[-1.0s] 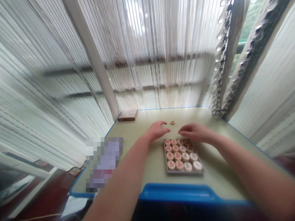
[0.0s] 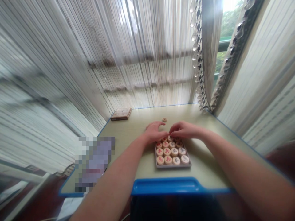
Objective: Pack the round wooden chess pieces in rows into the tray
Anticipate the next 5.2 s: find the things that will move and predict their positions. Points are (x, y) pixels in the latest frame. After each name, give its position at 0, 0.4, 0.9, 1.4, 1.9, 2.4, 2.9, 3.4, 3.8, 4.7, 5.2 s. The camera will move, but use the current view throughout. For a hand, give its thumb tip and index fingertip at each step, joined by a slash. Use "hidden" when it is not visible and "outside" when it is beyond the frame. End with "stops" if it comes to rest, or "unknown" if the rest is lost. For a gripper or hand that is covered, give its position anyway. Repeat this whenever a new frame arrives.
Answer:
round wooden chess piece: (165, 120) (165, 120) (165, 120) (165, 120) (165, 120) (165, 121) (169, 124) (169, 125) (170, 125) stops
left hand: (168, 134)/(165, 125) (163, 133)/(165, 125) (161, 133)/(164, 124) (157, 137)/(165, 127) (157, 127)/(158, 122) (157, 125)/(160, 122) (159, 125)/(159, 123) (159, 126)/(159, 123) (159, 127)/(159, 124) (159, 123)/(160, 126) (158, 126)/(159, 125)
right hand: (172, 135)/(170, 137) (172, 136)/(170, 137) (172, 135)/(169, 136) (167, 137)/(162, 138) (170, 123)/(165, 121) (168, 122)/(164, 121) (170, 125)/(168, 125) (172, 126)/(169, 121) (170, 127)/(170, 121) (170, 128)/(170, 126) (170, 129)/(171, 126)

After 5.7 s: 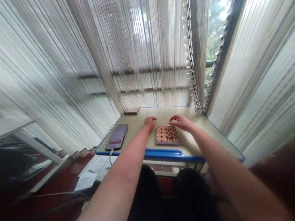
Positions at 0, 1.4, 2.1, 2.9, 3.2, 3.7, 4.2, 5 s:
left hand: (154, 120)/(156, 120) (155, 130)/(158, 130) (155, 132)/(158, 131) (153, 132)/(157, 130) (154, 132)/(157, 130) (163, 137)/(168, 137) (161, 136)/(167, 134) (158, 133)/(163, 134)
right hand: (169, 123)/(170, 122) (172, 141)/(170, 138) (172, 141)/(169, 139) (173, 141)/(170, 141) (173, 140)/(171, 139) (173, 141)/(171, 141) (174, 140)/(171, 140) (166, 148)/(165, 135)

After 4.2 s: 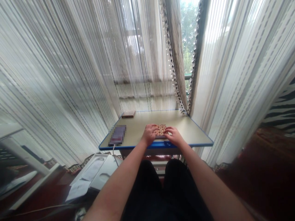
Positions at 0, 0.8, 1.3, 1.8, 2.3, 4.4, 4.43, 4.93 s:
left hand: (155, 132)/(159, 130) (153, 130)/(157, 131) (149, 129)/(154, 128) (148, 131)/(151, 127) (147, 131)/(151, 128) (117, 115)/(119, 116) (116, 115)/(119, 116) (119, 116)/(122, 117)
right hand: (165, 134)/(163, 134) (159, 140)/(158, 131) (160, 139)/(160, 129) (163, 138)/(166, 124) (164, 137)/(165, 124) (132, 119)/(136, 115) (131, 119)/(135, 116) (132, 120)/(135, 119)

